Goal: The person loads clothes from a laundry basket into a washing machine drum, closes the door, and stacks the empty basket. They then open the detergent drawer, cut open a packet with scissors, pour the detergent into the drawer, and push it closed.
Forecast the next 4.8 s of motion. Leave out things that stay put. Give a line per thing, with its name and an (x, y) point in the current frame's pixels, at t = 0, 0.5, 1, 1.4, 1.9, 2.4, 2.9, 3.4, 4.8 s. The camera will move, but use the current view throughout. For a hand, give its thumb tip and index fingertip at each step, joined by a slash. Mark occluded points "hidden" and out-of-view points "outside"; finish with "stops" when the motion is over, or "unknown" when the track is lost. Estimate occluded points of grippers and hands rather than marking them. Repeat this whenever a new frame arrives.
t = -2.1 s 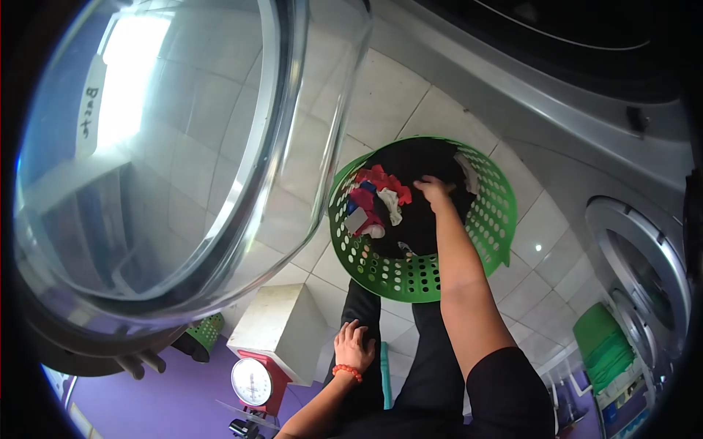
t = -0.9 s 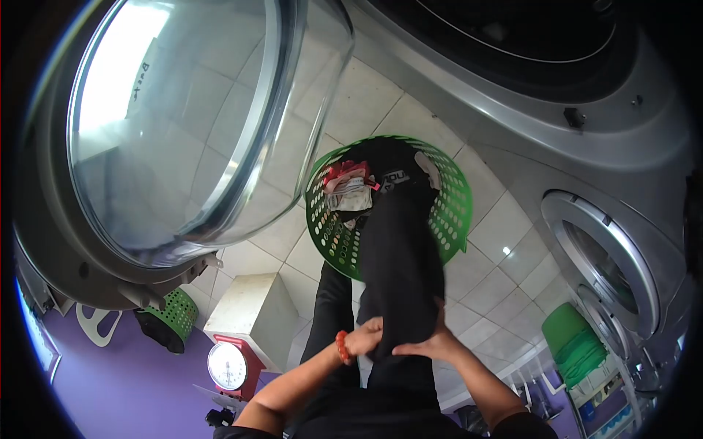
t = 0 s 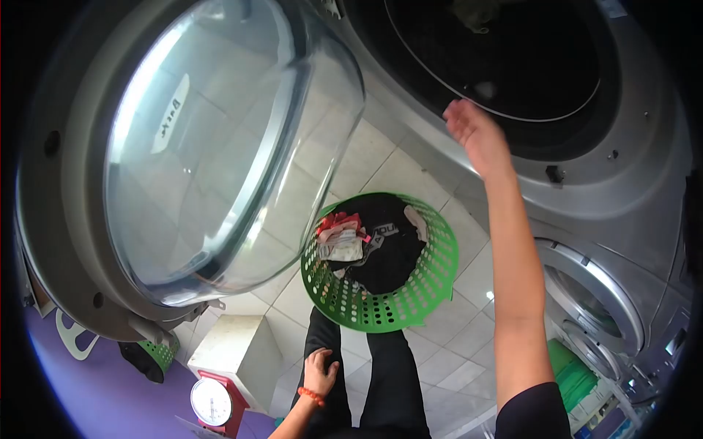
black boxer briefs with grey lettered waistband: (384, 255) (382, 257) (377, 302) (348, 375) (347, 349) hidden hidden hidden hidden
long black trousers: (379, 209) (379, 209) (379, 209) (379, 209) (379, 209) (379, 209) (379, 209) (379, 247) (447, 110)
left hand: (335, 364)/(329, 351) (333, 364)/(324, 346) (331, 362)/(322, 345) (338, 365)/(325, 339) (330, 356)/(323, 339) (335, 365)/(327, 353) (334, 361)/(329, 349) (331, 357)/(324, 343) (332, 349)/(336, 343)
right hand: (472, 107)/(461, 105) (383, 267)/(388, 257) (375, 328)/(373, 324) (367, 405)/(354, 401) (359, 377)/(354, 359) (503, 100)/(517, 93) (383, 229)/(387, 210) (385, 292)/(389, 287) (548, 82)/(534, 77)

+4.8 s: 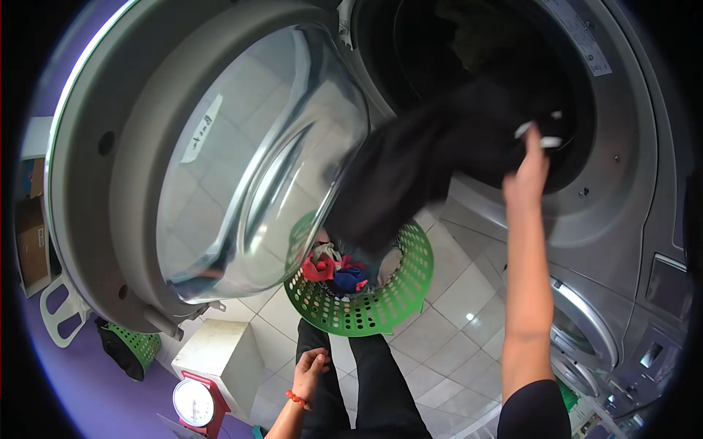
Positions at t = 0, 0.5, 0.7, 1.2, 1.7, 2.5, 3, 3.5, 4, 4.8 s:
long black trousers: (439, 148) (428, 107) (424, 109) (504, 91) hidden hidden hidden hidden hidden hidden
ripped light blue denim shorts: (367, 293) (367, 293) (367, 293) (367, 293) (367, 293) (343, 271) (360, 340) (459, 428) (486, 421) (491, 430)
maroon garment: hidden hidden hidden hidden hidden hidden (308, 311) (351, 372) (239, 386) (218, 371)
left hand: (321, 355)/(324, 349) (338, 351)/(338, 348) (342, 354)/(342, 351) (339, 356)/(340, 352) (341, 359)/(340, 352) (335, 361)/(332, 354) (317, 374)/(314, 365) (342, 399)/(330, 368) (241, 398)/(233, 387) (235, 381)/(249, 366)
right hand: (530, 130)/(519, 122) (415, 127)/(436, 85) (402, 129)/(386, 101) (505, 105)/(505, 94) (395, 217)/(395, 213) (366, 286)/(368, 273) (414, 376)/(420, 362) unknown

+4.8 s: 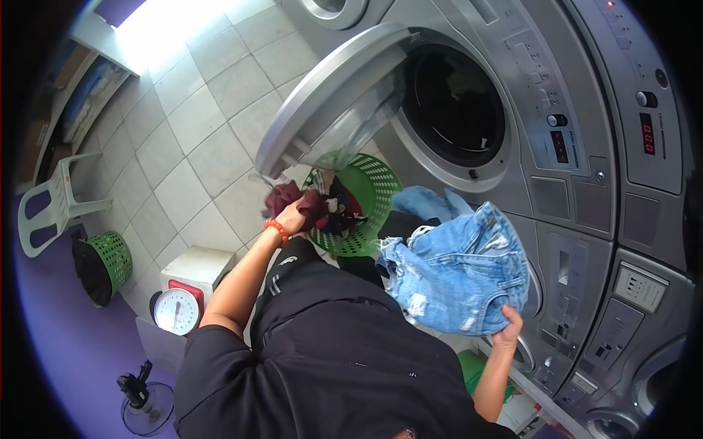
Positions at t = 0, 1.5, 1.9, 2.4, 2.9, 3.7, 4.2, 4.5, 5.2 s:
ripped light blue denim shorts: (456, 274) (422, 255) (399, 259) (395, 269) (400, 264) (411, 169) (453, 51) (448, 51) hidden
plain blue denim shorts: (431, 204) (431, 204) (396, 191) (395, 179) (486, 85) (486, 98) stops
left hand: (315, 205)/(318, 204) (416, 259)/(414, 265) (389, 263)/(390, 271) (380, 272)/(382, 279) (383, 268)/(386, 275) (365, 180)/(370, 179) (379, 216)/(378, 216) (378, 225)/(374, 227) (338, 262)/(332, 252)
right hand: (505, 307)/(503, 289) (411, 215)/(419, 213) (387, 222)/(412, 217) (409, 206)/(400, 211) (499, 91)/(492, 93) (429, 180)/(421, 181) (468, 47)/(474, 42) (462, 41)/(468, 37) (340, 212)/(338, 209)

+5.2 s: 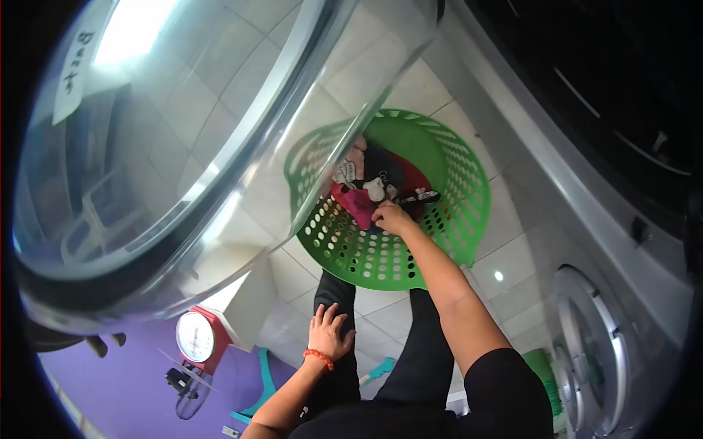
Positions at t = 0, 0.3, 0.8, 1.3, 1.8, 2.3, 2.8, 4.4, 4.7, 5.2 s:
bunch of pink, navy and red clothes: (384, 168) (384, 168) (370, 177) (369, 243) (531, 77) (598, 26) stops
bunch of colourful socks and underwear: (370, 201) (370, 201) (370, 201) (370, 201) (370, 201) (370, 201) (370, 201) (372, 198) (364, 193) (345, 181)
left hand: (353, 333)/(346, 316) (336, 327)/(333, 312) (335, 326)/(333, 312) (339, 330)/(336, 318) (345, 328)/(342, 318) (343, 325)/(341, 317) (329, 315)/(329, 307) unknown
right hand: (380, 221)/(376, 216) (378, 175)/(391, 155) (352, 192)/(364, 188) (370, 300)/(379, 269) (616, 30)/(598, 24) (520, 87)/(511, 77) (396, 211)/(402, 185) (408, 225)/(410, 217) (362, 226)/(359, 220) (340, 182)/(349, 164)

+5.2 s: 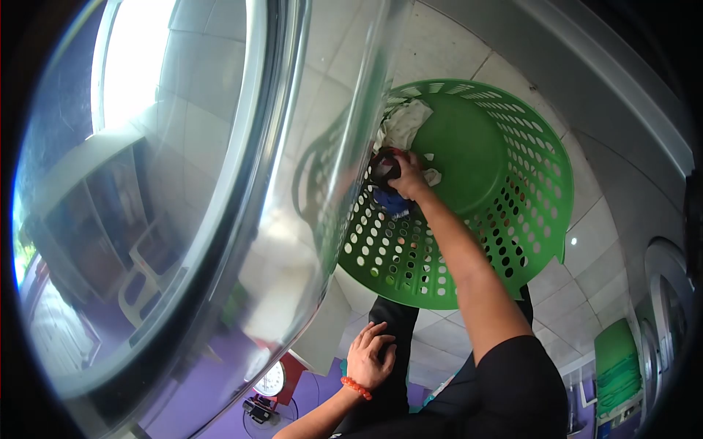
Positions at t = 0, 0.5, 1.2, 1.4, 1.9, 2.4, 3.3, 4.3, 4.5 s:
bunch of colourful socks and underwear: (393, 181) (405, 141) (441, 274) (675, 230) hidden hidden hidden hidden hidden
left hand: (392, 347)/(392, 340) (390, 346)/(390, 339) (398, 353)/(397, 348) (403, 353)/(401, 347) (407, 352)/(404, 347) (414, 351)/(411, 346) (423, 347)/(418, 341) stops
right hand: (388, 182)/(393, 158) (402, 128)/(420, 106) (449, 287)/(453, 256) (675, 174)/(655, 129) unknown

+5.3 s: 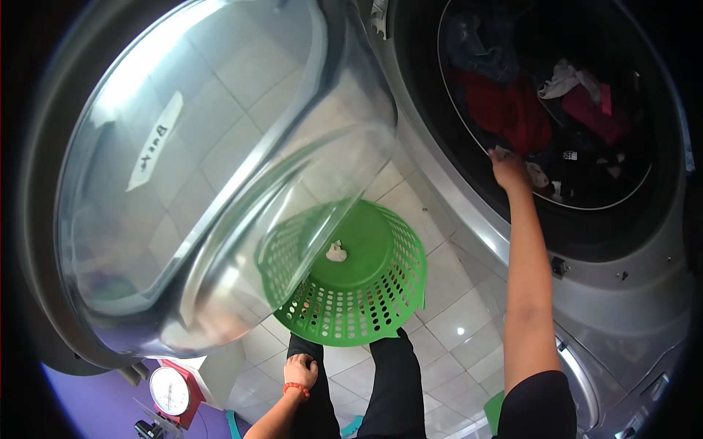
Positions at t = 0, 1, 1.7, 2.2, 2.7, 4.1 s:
white sock: (336, 252) (336, 250) (339, 386) outside hidden hidden
white sock: hidden hidden (341, 378) outside outside hidden
left hand: (315, 363)/(311, 361) (304, 357)/(302, 353) (323, 366)/(331, 350) outside unknown
right hand: (490, 150)/(506, 155) (341, 260)/(338, 247) (344, 395)/(345, 370) outside outside (615, 120)/(600, 103)

